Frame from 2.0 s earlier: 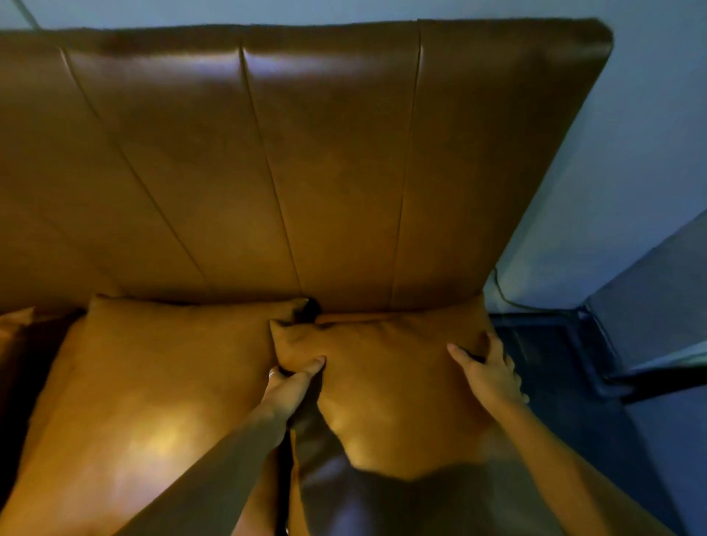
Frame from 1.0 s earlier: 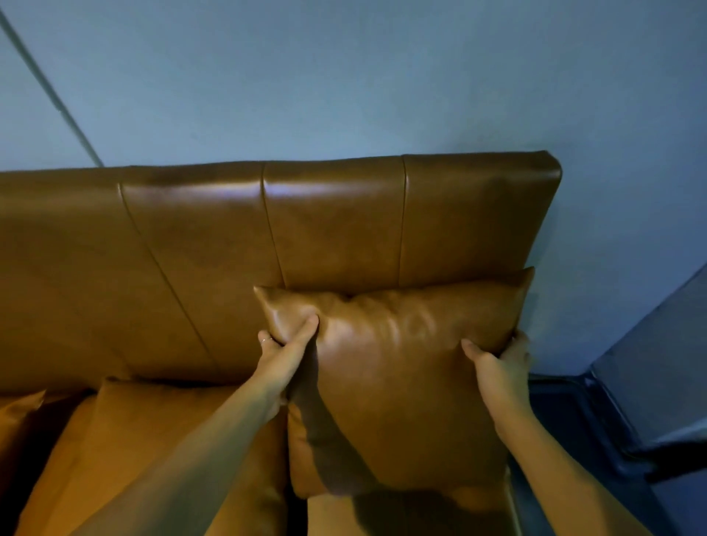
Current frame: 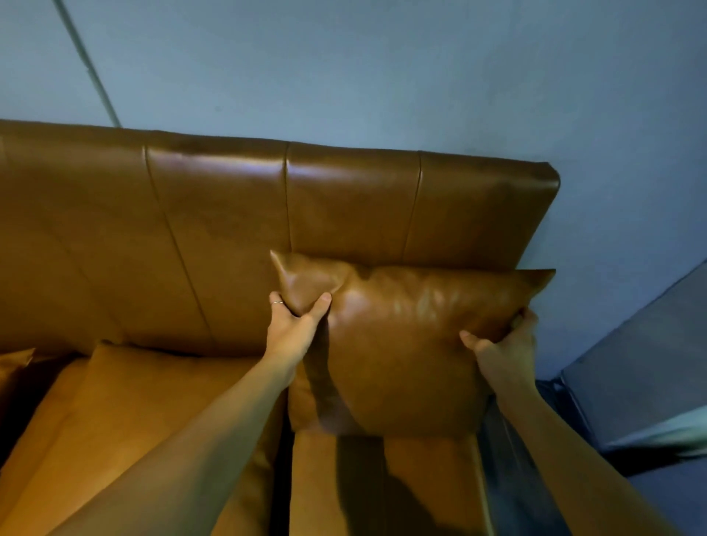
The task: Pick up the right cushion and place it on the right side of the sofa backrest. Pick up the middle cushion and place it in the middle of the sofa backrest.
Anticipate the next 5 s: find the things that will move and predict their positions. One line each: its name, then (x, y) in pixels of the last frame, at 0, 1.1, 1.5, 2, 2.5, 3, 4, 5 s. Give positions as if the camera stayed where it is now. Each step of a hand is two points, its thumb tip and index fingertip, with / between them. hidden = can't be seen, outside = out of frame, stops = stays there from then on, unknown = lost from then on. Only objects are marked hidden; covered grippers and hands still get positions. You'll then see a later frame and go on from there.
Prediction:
brown leather cushion: (398, 348) (326, 354) stops
brown leather cushion: (149, 437) (149, 437) (123, 475) (72, 354) (109, 335) (88, 341) outside outside
brown leather cushion: (11, 376) (11, 376) (11, 376) (11, 376) (11, 376) (11, 376) outside outside
left hand: (333, 291)/(290, 289) (96, 403)/(71, 406) (80, 374)/(71, 396) outside (2, 268)/outside outside outside outside
right hand: (457, 331)/(511, 302) (212, 408)/(257, 393) (213, 396)/(268, 399) (162, 328)/(233, 312) (173, 306)/(246, 293) (68, 324)/(91, 298) outside outside

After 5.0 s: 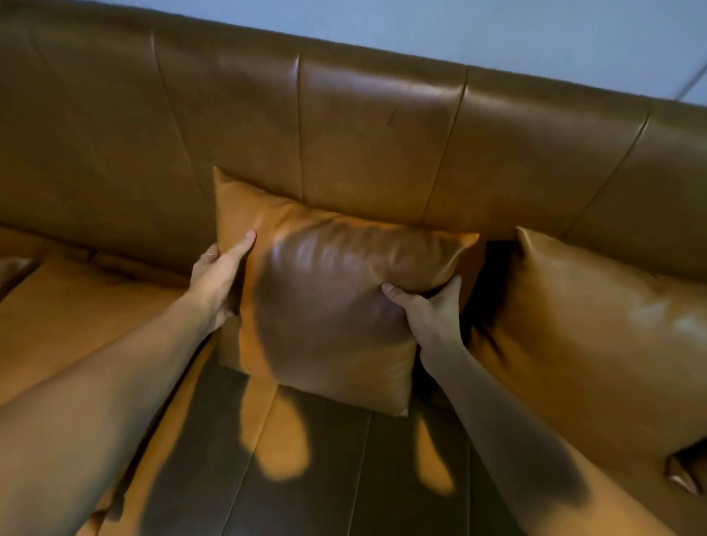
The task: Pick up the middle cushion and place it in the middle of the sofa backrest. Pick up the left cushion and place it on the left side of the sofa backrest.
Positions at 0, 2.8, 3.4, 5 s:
brown leather cushion: (326, 298) (396, 315) stops
brown leather cushion: (72, 337) (90, 285) (114, 235) (118, 226)
left hand: (251, 226)/(226, 238) outside outside outside
right hand: (377, 279)/(436, 265) (76, 280)/(151, 269) (117, 259)/(172, 241) outside

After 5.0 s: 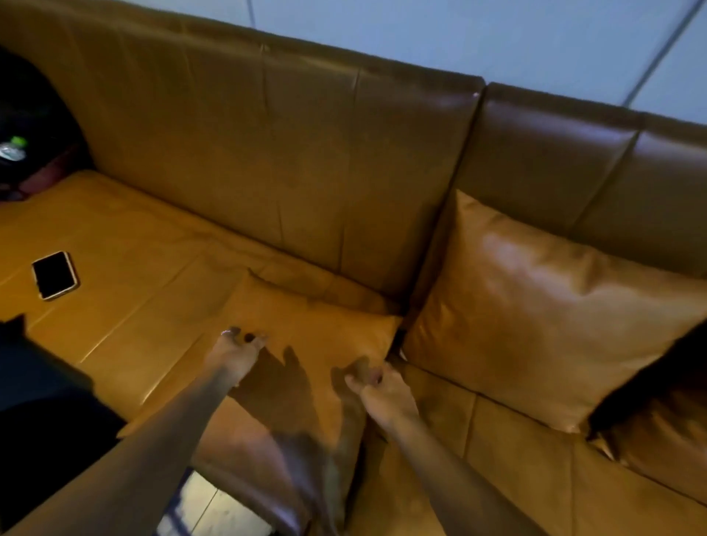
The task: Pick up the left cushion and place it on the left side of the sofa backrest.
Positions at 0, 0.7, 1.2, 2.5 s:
brown leather cushion: (282, 398) (288, 349) (325, 218) (326, 219)
left hand: (264, 327)/(238, 328) (263, 259)/(241, 283) (275, 162)/(249, 178) (289, 185)/(281, 198)
right hand: (347, 372)/(364, 382) (340, 309)/(384, 309) (357, 239)/(410, 227) (378, 230)/(406, 236)

